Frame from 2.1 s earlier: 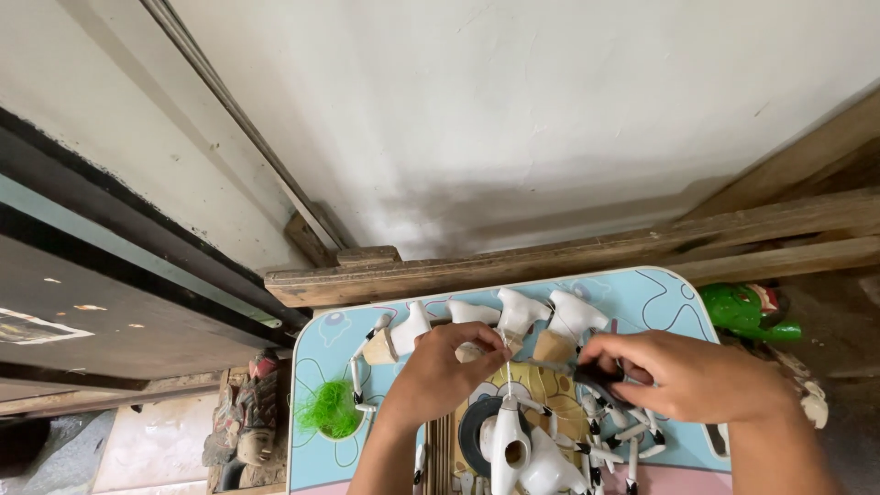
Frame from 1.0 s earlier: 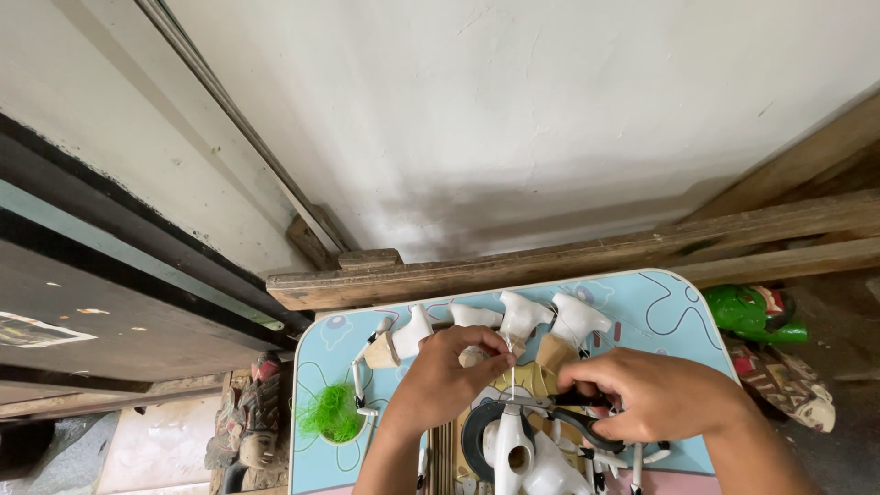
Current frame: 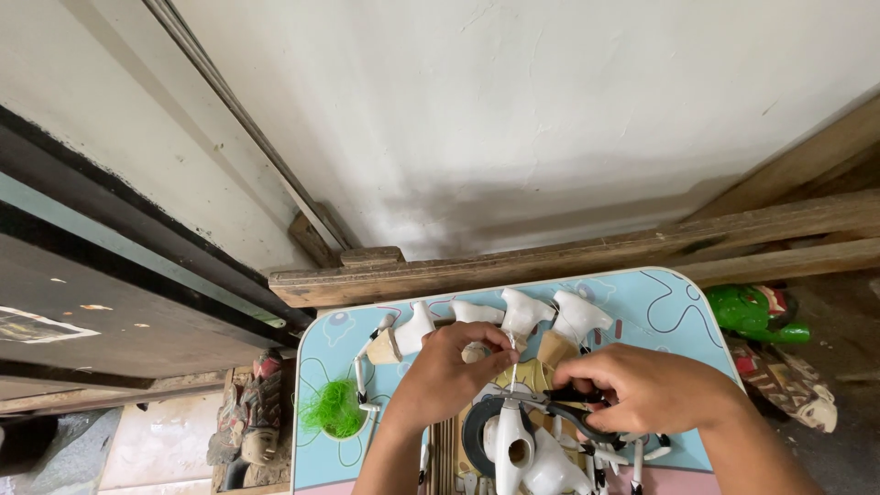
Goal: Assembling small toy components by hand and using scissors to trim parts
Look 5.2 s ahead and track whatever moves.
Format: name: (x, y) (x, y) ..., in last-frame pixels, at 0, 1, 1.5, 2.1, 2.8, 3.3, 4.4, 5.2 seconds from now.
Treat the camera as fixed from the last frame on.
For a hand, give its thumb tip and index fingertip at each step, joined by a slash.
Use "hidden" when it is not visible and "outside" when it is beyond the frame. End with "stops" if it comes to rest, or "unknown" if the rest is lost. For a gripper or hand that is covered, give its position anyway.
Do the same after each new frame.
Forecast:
black-handled scissors: (547, 403) (554, 401) (552, 398) (553, 398) (551, 399) (550, 400) (551, 399) (584, 334)
piece of white string: (514, 368) (512, 367) (514, 366) (512, 364) (512, 364) (513, 364) (511, 363) (491, 320)
left hand: (517, 353)/(510, 363) (516, 351)/(511, 363) (516, 352)/(509, 361) (516, 351)/(511, 360) (518, 352)/(512, 357) (518, 352)/(511, 360) (517, 350)/(510, 358) (495, 329)/(493, 333)
right hand: (590, 419)/(570, 408) (587, 413)/(567, 415) (593, 413)/(567, 407) (598, 415)/(580, 408) (587, 415)/(572, 412) (587, 414)/(571, 411) (588, 411)/(561, 404) (602, 356)/(581, 341)

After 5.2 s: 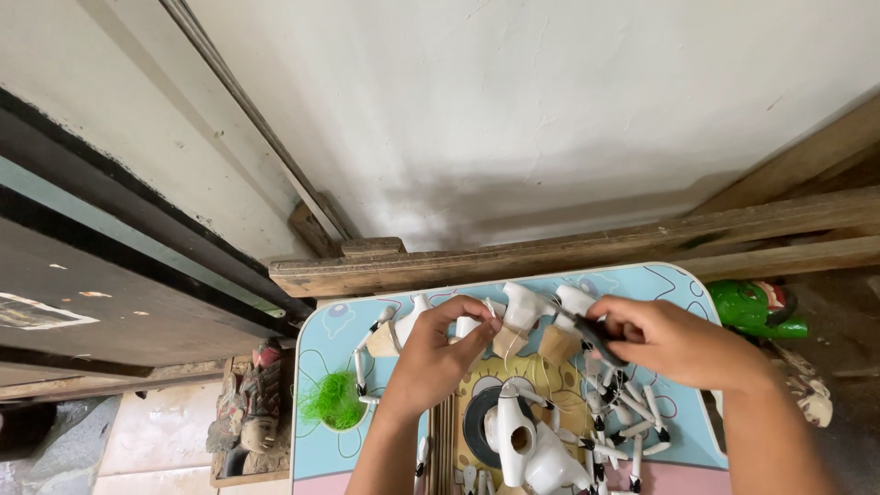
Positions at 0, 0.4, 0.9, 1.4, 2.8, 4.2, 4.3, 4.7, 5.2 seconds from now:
black-handled scissors: (586, 329) (614, 300) (618, 308) (621, 323) stops
white puppet torso with neck hole: (516, 436) (516, 436) (516, 436) (516, 436) (516, 436) (510, 399) (508, 398) (510, 388) (510, 402)
black tape roll: (485, 425) (485, 425) (485, 425) (485, 425) (485, 425) (492, 419) (496, 422) (506, 400) hidden
piece of white string: (492, 313) (490, 311) (485, 307) (496, 328) (509, 344) hidden hidden hidden hidden
left hand: (496, 323)/(494, 327) (494, 319)/(492, 326) (486, 317)/(492, 322) (492, 326)/(490, 328) (503, 342)/(506, 338) (505, 347)/(505, 340) (510, 365)/(511, 338) (514, 441)/(516, 354) (512, 442)/(520, 350)
right hand: (602, 351)/(581, 335) (629, 320)/(630, 304) (641, 327)/(640, 313) (614, 314)/(617, 301) (537, 396)/(518, 372) (518, 438)/(507, 378) (510, 434)/(510, 373) (505, 421)/(511, 371) (527, 447)/(501, 373)

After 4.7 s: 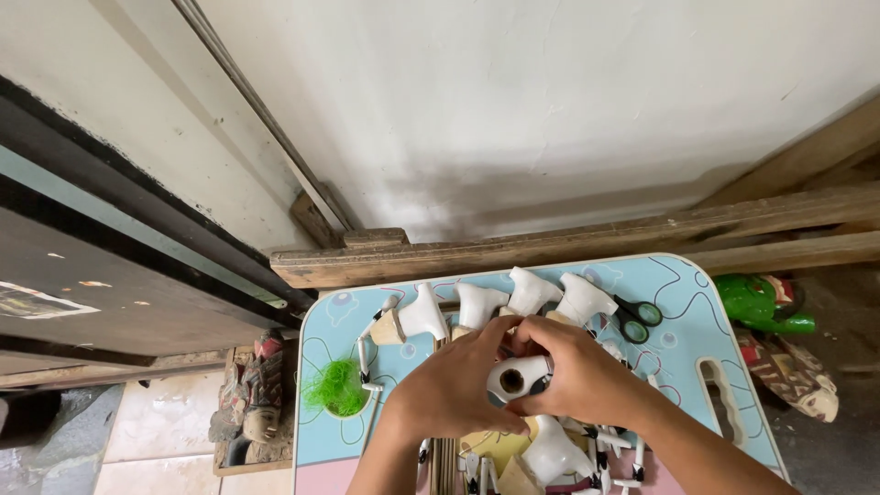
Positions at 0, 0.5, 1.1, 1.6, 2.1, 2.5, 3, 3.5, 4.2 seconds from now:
white puppet torso with neck hole: (516, 378) (515, 392) (519, 395) (517, 399) (510, 395) stops
black tape roll: (512, 391) hidden hidden (499, 373) stops
white jointed puppet arm: (363, 348) (363, 348) (363, 348) (363, 348) (363, 348) (363, 348) (363, 348) (363, 348) (346, 318)
left hand: (519, 431)/(522, 344) (518, 433)/(526, 340) (524, 433)/(527, 331) (491, 430)/(496, 349) (488, 389)/(492, 300) (454, 342)/(449, 343) (423, 346)/(414, 336) (348, 349)/(342, 326) (338, 329)/(340, 322)
right hand: (510, 412)/(517, 361) (532, 438)/(506, 363) (524, 419)/(492, 377) (550, 421)/(515, 362) (586, 393)/(556, 322) (593, 410)/(605, 396) (571, 466)/(585, 450) (578, 459)/(582, 442) (577, 449)/(583, 433)

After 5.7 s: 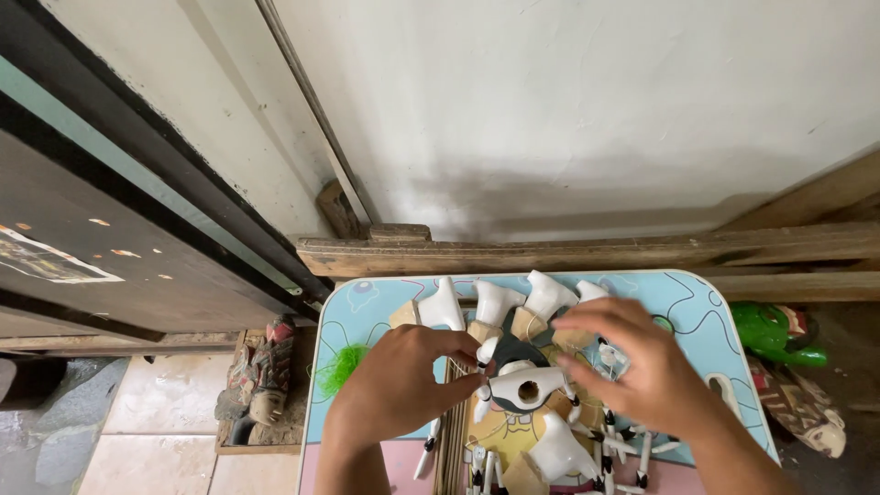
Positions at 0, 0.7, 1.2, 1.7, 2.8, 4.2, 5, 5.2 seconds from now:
white jointed puppet arm: (485, 374) (457, 338) (469, 335) (490, 338) (554, 317) (583, 297) (600, 323) (599, 320)
left hand: (478, 381)/(480, 361) (460, 357)/(444, 357) (471, 344)/(461, 336) (492, 342)/(489, 330) (454, 347)/(442, 327) (481, 304)/(483, 298) (544, 342)/(544, 339) (542, 344)/(542, 338)
right hand: (560, 368)/(555, 326) (598, 318)/(590, 307) (582, 333)/(575, 326) (597, 341)/(592, 330) (553, 324)/(555, 312) (590, 305)/(572, 293) (557, 342)/(557, 340) (561, 351)/(552, 323)

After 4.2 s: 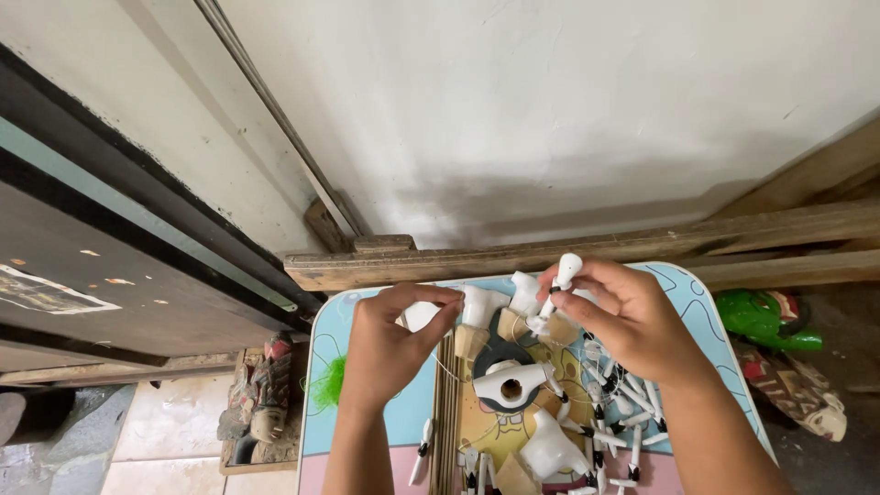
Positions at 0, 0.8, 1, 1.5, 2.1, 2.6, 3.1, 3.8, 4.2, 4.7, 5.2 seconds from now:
white jointed puppet arm: (554, 292) (569, 315) (569, 313) (574, 312) (625, 307) (592, 330) (619, 316) (590, 325) (582, 329) stops
thin green thread: hidden (518, 333) (525, 335) (517, 332) (514, 322) (513, 314) (513, 322) (515, 332) (499, 333) stops
left hand: (456, 306)/(458, 299) (517, 338)/(516, 335) (516, 340)/(514, 334) (512, 343)/(506, 306) (506, 357)/(491, 392) (500, 307)/(514, 290) (537, 351)/(552, 354) (521, 344)/(522, 306) (481, 328)/(494, 318) (480, 327)/(468, 310) (464, 338)/(467, 298)
right hand: (561, 300)/(544, 289) (529, 337)/(528, 335) (533, 345)/(523, 319) (539, 336)/(518, 313) (562, 290)/(560, 285) (522, 326)/(519, 319) (545, 306)/(548, 295) (523, 335)/(517, 332) (517, 345)/(517, 344) stops

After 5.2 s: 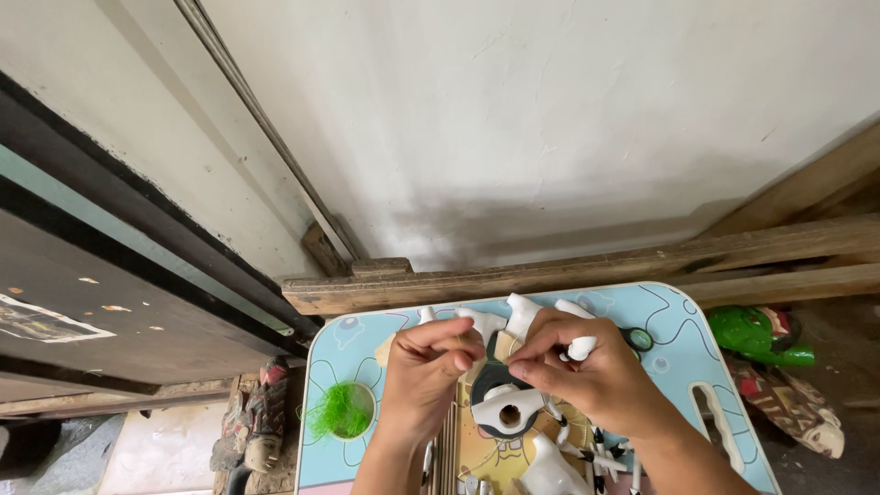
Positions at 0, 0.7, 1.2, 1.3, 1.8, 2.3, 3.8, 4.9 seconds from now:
white jointed puppet arm: (576, 349) (588, 366) (595, 382) (595, 382) (607, 369) (617, 373) (602, 375) (597, 381)
thin green thread: (494, 359) hidden hidden hidden (528, 386) (531, 382) (523, 373) (526, 374)
left hand: (464, 362)/(467, 322) (536, 420)/(536, 405) (544, 450)/(540, 433) (544, 443)/(544, 432) (535, 388)/(536, 400) (533, 389)/(534, 398) (519, 376)/(518, 379) (516, 375)/(522, 371)
right hand: (514, 368)/(514, 371) (538, 416)/(510, 375) (545, 446)/(529, 420) (543, 442)/(528, 419) (535, 403)/(528, 383) (542, 390)/(528, 375) (526, 383)/(526, 366) (533, 369)/(528, 366)

